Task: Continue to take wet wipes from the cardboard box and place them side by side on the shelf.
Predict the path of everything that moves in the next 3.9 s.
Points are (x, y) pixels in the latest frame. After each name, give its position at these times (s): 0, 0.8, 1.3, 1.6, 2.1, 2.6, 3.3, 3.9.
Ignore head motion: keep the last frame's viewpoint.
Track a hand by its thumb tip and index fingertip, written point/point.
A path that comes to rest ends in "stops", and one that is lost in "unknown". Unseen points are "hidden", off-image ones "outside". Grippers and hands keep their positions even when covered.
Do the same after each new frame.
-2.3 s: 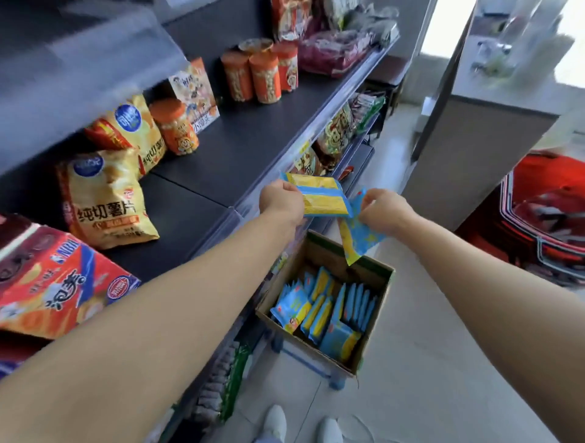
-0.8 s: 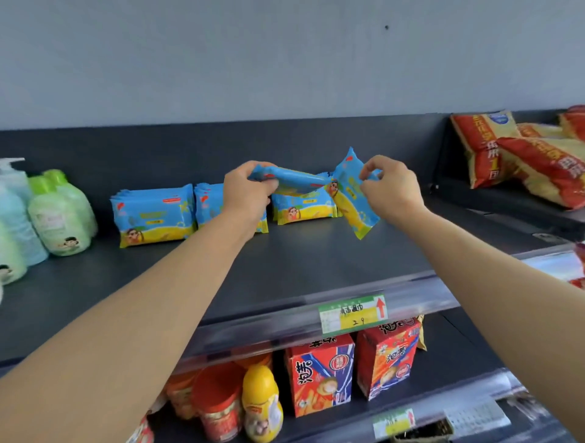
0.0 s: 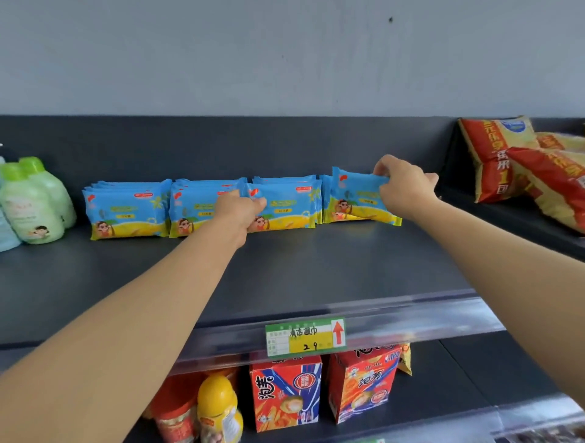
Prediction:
blue and yellow wet wipes pack: (282, 206) (290, 205) (292, 205) (295, 206) (300, 216) stops
blue and yellow wet wipes pack: (363, 197) (351, 200) (351, 202) (351, 201) (356, 200) stops
left hand: (264, 197)/(256, 195) (271, 204)/(252, 200) (277, 206)/(250, 193) (270, 209)/(246, 188) (362, 210)/(366, 203) outside outside outside
right hand: (397, 183)/(377, 175) (371, 185)/(364, 174) (347, 206)/(371, 174) (363, 197)/(367, 172) (402, 190)/(388, 183) outside outside outside

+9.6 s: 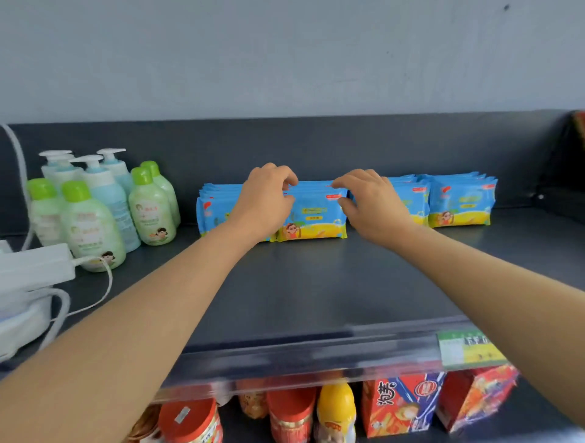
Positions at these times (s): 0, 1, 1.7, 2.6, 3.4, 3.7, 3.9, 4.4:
blue and yellow wet wipes pack: hidden hidden hidden outside outside outside outside (421, 209)
blue and yellow wet wipes pack: hidden hidden hidden outside outside outside outside (522, 205)
left hand: (288, 192)/(295, 179) outside outside outside outside outside outside (397, 190)/(408, 180)
right hand: (341, 193)/(332, 178) outside outside outside outside outside outside (535, 198)/(507, 176)

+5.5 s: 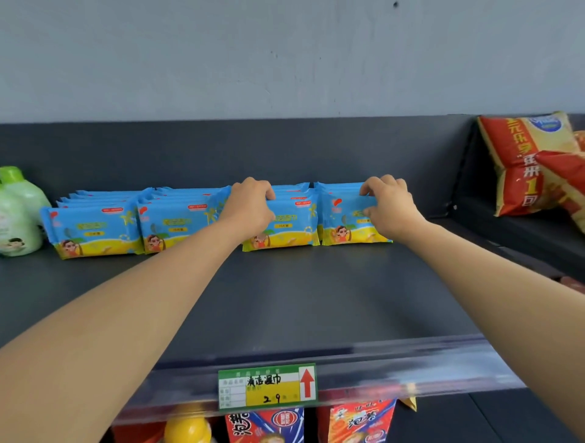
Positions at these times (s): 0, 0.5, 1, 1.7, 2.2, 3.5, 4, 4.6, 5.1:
left hand: (266, 210)/(270, 194) (264, 208)/(270, 193) (271, 202)/(275, 179) (512, 316)/(523, 292) outside outside outside outside (507, 234)/(515, 232)
right hand: (368, 206)/(363, 189) (367, 206)/(381, 184) (374, 201)/(380, 175) (531, 294)/(527, 270) outside outside outside outside outside

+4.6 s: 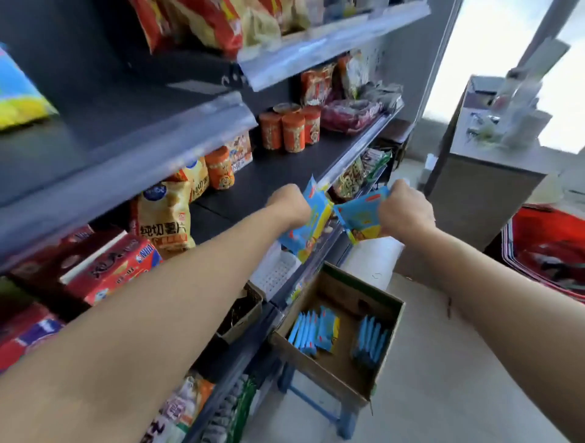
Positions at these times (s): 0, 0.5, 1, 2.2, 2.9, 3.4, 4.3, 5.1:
blue and yellow wet wipes pack: (308, 219) outside hidden hidden hidden hidden hidden hidden
blue and yellow wet wipes pack: (364, 216) outside outside outside outside outside stops
left hand: (297, 211)/(295, 210) outside unknown
right hand: (388, 197)/(391, 196) outside outside outside outside outside (370, 294)/(361, 291) (364, 331)/(351, 323)

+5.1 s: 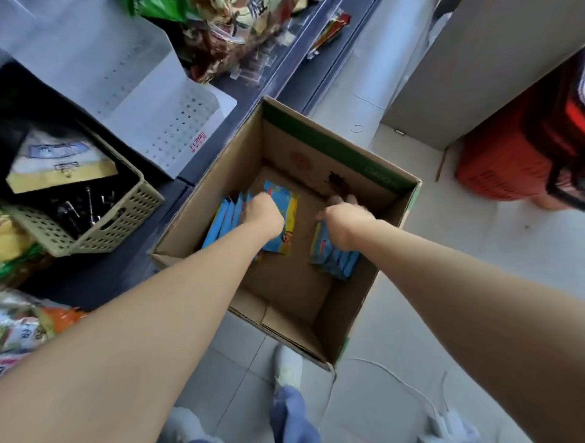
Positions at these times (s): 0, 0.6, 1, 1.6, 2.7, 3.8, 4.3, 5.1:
blue and yellow wet wipes pack: (279, 217) (299, 223) (291, 211) hidden hidden hidden hidden hidden
blue and yellow wet wipes pack: (321, 242) (322, 241) (312, 219) hidden hidden hidden hidden hidden
left hand: (269, 213)/(262, 204) (290, 223)/(281, 211) (287, 207)/(281, 197) unknown
right hand: (336, 232)/(316, 215) (338, 225)/(328, 213) (334, 202)/(309, 190) unknown

